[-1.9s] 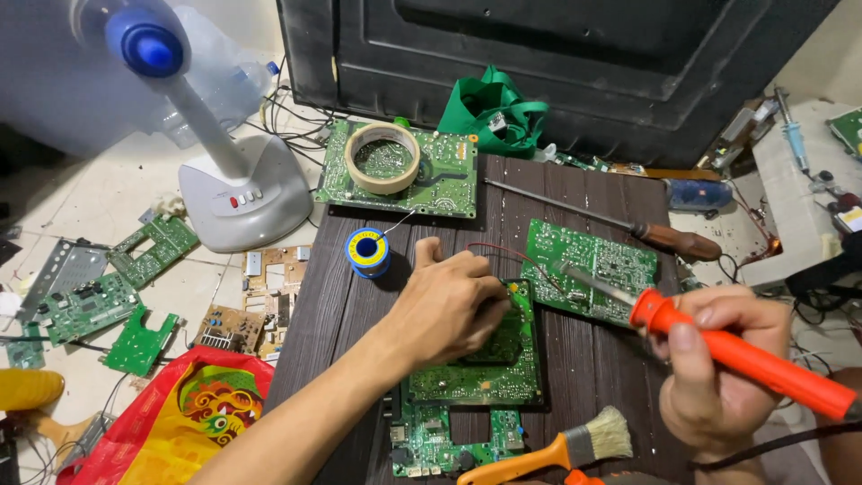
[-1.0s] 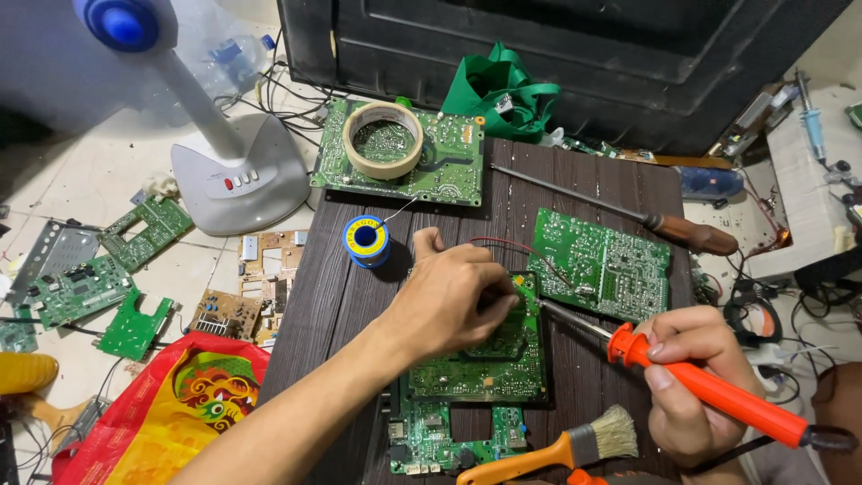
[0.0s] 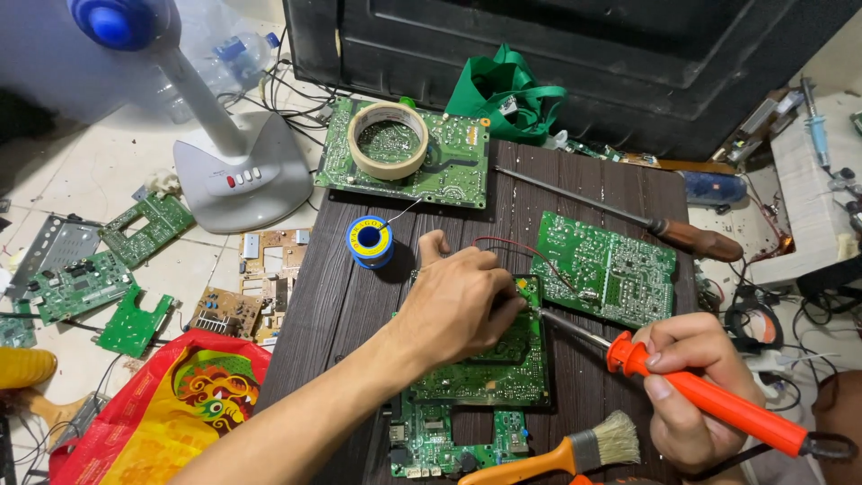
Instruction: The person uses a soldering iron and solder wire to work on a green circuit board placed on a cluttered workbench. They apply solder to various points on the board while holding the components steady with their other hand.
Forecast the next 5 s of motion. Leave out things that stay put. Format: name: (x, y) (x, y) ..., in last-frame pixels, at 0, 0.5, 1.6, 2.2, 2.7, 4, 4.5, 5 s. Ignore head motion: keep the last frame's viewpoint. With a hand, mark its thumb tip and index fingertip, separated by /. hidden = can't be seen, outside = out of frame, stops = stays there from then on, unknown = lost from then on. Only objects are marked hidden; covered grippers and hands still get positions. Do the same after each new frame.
orange soldering iron: (676, 377) (673, 384) (668, 372) (672, 367) (673, 369) (679, 342) (669, 334) (656, 346)
right hand: (660, 384)/(656, 368) (658, 389)/(655, 378) (652, 380)/(651, 365) (653, 374)/(654, 359) (654, 375)/(651, 360) (664, 337)/(660, 337) (644, 327)/(642, 327) (629, 339)/(629, 339)

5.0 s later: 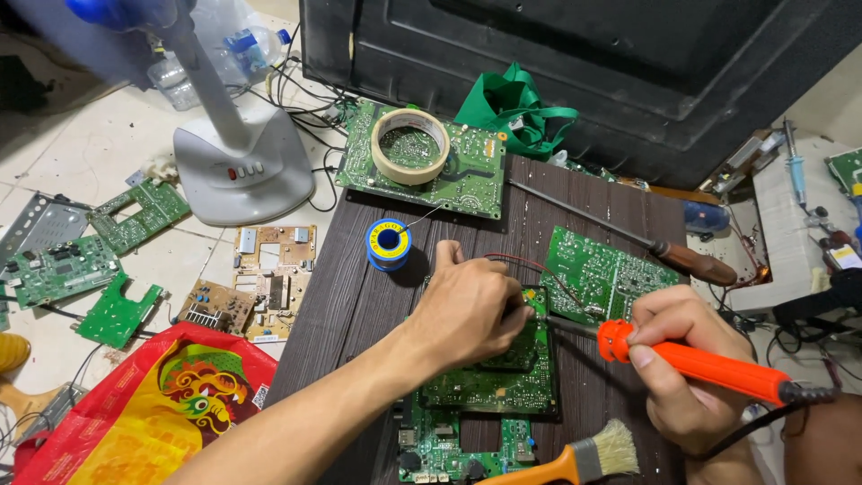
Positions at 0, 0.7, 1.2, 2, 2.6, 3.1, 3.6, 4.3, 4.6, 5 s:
right hand: (642, 347)/(640, 348) (645, 353)/(643, 350) (647, 353)/(645, 349) (649, 353)/(648, 351) (648, 353)/(649, 350) (646, 355)/(646, 350) (652, 356)/(650, 354) stops

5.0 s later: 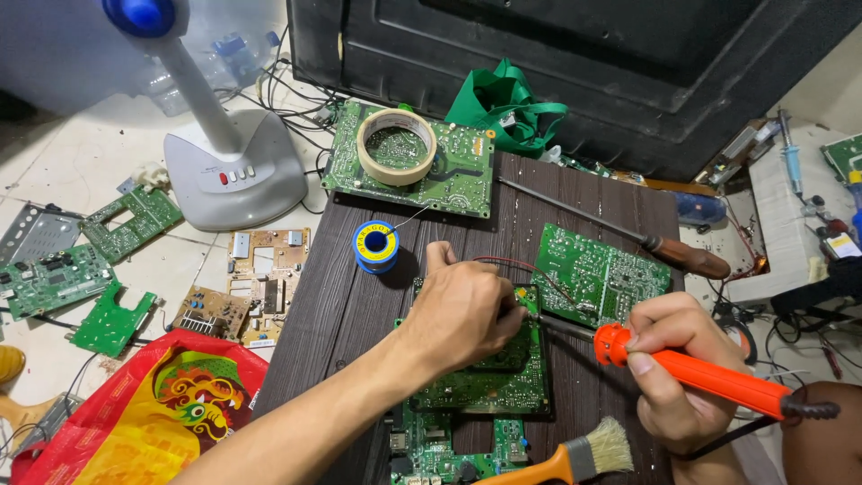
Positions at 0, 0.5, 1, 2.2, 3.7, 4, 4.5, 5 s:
orange soldering iron: (663, 360) (666, 361) (667, 363) (662, 362) (699, 359) (700, 360) (689, 360) (671, 357)
thin red and black wires: (506, 259) (507, 260) (506, 260) (506, 260) (516, 252) (516, 244) (511, 235) (506, 235)
left hand: (514, 308)/(487, 328) (515, 307)/(486, 330) (514, 307)/(485, 329) (510, 308)/(485, 332) (527, 310)/(508, 313) (524, 316)/(519, 305) (507, 299)/(508, 303) (494, 301)/(500, 305)
right hand: (641, 356)/(639, 351) (645, 357)/(643, 352) (644, 359)/(645, 353) (639, 359)/(640, 353) (673, 349)/(666, 346) (674, 349)/(670, 346) (661, 350)/(658, 347) (646, 351)/(643, 345)

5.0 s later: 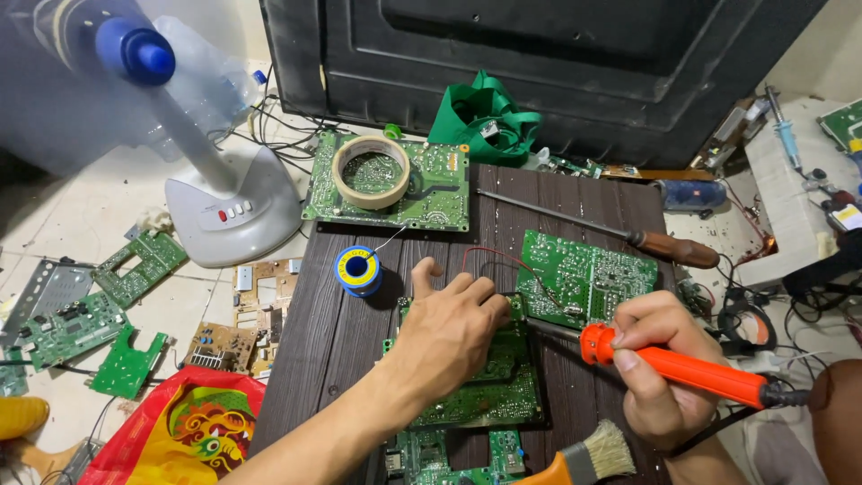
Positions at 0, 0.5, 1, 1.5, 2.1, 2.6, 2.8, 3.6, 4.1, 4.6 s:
left hand: (482, 316)/(489, 319) (474, 321)/(486, 319) (475, 323)/(488, 318) (507, 315)/(496, 317) stops

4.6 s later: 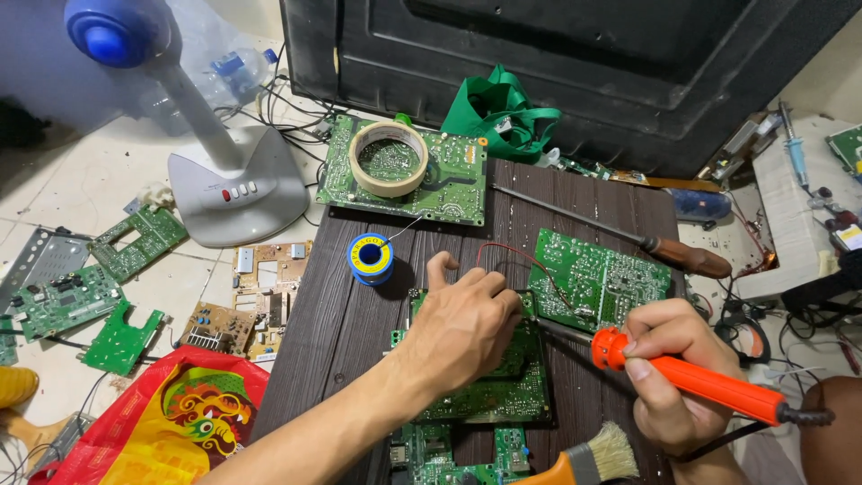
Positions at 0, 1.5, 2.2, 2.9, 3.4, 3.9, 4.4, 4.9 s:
orange soldering iron: (660, 366) (661, 366) (659, 364) (657, 366) (658, 365) (653, 365) (661, 365) (741, 350)
left hand: (517, 311)/(502, 319) (504, 308)/(506, 309) (509, 313)/(504, 315) (507, 307)/(505, 315) (492, 308)/(498, 312) (490, 311)/(499, 310) (489, 311)/(498, 312) (529, 320)/(523, 307)
right hand: (638, 363)/(636, 358) (640, 363)/(638, 358) (637, 362)/(637, 356) (632, 361)/(632, 356) (636, 364)/(634, 356) (631, 362)/(628, 356) (639, 364)/(638, 353) (722, 340)/(717, 328)

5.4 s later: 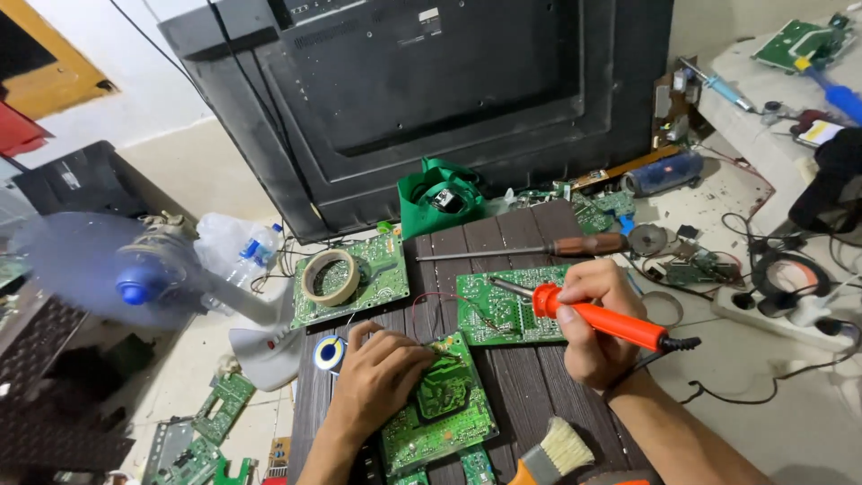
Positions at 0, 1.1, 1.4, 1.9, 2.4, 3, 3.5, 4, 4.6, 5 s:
orange soldering iron: (586, 313) (524, 326) (530, 315) (554, 308) (540, 316) (542, 327) (528, 343) (490, 376) (461, 434) (424, 447)
square green circuit board with black trace: (434, 403) (434, 403) (434, 403) (434, 403) (436, 398) (439, 399) (441, 381) stops
left hand: (434, 362)/(430, 357) (411, 334)/(414, 320) (418, 340)/(417, 329) (366, 357)/(364, 381) (430, 344)/(417, 289) (420, 470)/(384, 370) (420, 453)/(370, 354) (407, 467)/(353, 363) (395, 467)/(356, 367) (394, 467)/(352, 368)
right hand: (568, 310)/(568, 300) (513, 327)/(509, 321) (517, 312)/(514, 304) (538, 300)/(533, 293) (537, 325)/(521, 275) (536, 326)/(528, 315) (503, 339)/(515, 339) (478, 398)/(474, 375) (444, 436)/(450, 440) (408, 459)/(418, 456)

